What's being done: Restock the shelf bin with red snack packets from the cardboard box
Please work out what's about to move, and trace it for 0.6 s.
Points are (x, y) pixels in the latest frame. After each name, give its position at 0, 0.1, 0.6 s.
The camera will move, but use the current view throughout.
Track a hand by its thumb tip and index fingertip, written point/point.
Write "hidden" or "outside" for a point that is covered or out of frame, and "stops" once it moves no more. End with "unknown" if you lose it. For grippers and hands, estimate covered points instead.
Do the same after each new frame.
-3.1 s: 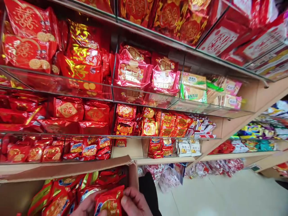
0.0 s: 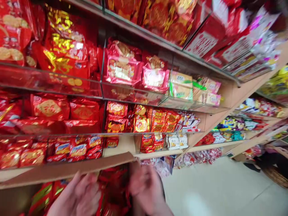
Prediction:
right hand: (151, 167)/(143, 179) (111, 189)/(110, 199) (104, 179)/(107, 175)

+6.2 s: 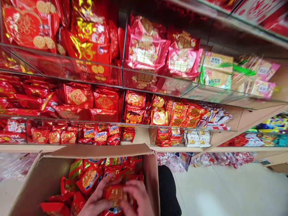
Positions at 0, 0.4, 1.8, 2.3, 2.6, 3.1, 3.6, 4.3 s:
red snack packet: (115, 197) (119, 196) (127, 136) (127, 136) (128, 136) (128, 139) stops
red snack packet: hidden hidden hidden hidden hidden hidden (126, 181) (114, 203)
right hand: (120, 206)/(120, 192) (126, 194)/(128, 179) (128, 142)/(128, 132) (128, 143)/(128, 127) (129, 141)/(131, 129) (138, 187)/(135, 185) (127, 187)/(129, 175) (125, 185)/(128, 190)

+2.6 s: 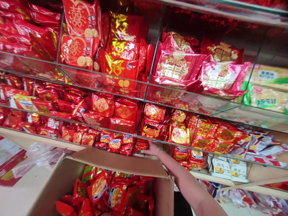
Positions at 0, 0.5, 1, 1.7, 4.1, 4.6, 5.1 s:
red snack packet: hidden hidden (136, 202) outside hidden hidden hidden
right hand: (142, 153)/(144, 139) outside/(147, 214) (136, 210)/(139, 195) (135, 210)/outside (157, 137)/(155, 138) outside/(139, 211) (120, 207)/(123, 189)

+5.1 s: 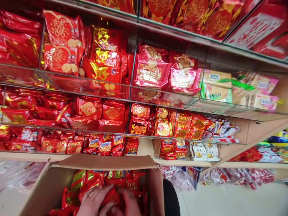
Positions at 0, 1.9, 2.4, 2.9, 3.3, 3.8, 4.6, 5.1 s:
red snack packet: hidden hidden hidden hidden hidden hidden (119, 209) (128, 204)
left hand: (113, 200)/(113, 184) (102, 168)/(102, 165) unknown

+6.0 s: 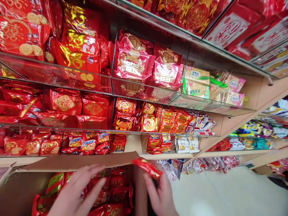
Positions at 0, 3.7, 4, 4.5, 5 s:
red snack packet: (148, 167) (130, 139) stops
red snack packet: hidden (96, 213) (98, 215) (95, 212) (107, 215)
left hand: (103, 181)/(104, 168) outside/(93, 196) (104, 211)/(107, 195) (94, 199)/(94, 195) (96, 205)/(98, 202)
right hand: (145, 175)/(145, 162) (107, 214)/(108, 202) (110, 191)/(111, 196) (98, 208)/(102, 197) outside/(119, 210)

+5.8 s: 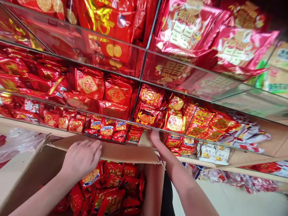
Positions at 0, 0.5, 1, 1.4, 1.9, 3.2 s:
red snack packet: hidden hidden hidden hidden (90, 175) (173, 150)
left hand: (100, 147)/(99, 146) (101, 147)/(99, 146) (101, 146)/(100, 146) (105, 150)/(104, 142) (78, 189)/(84, 175) (93, 155)/(95, 145)

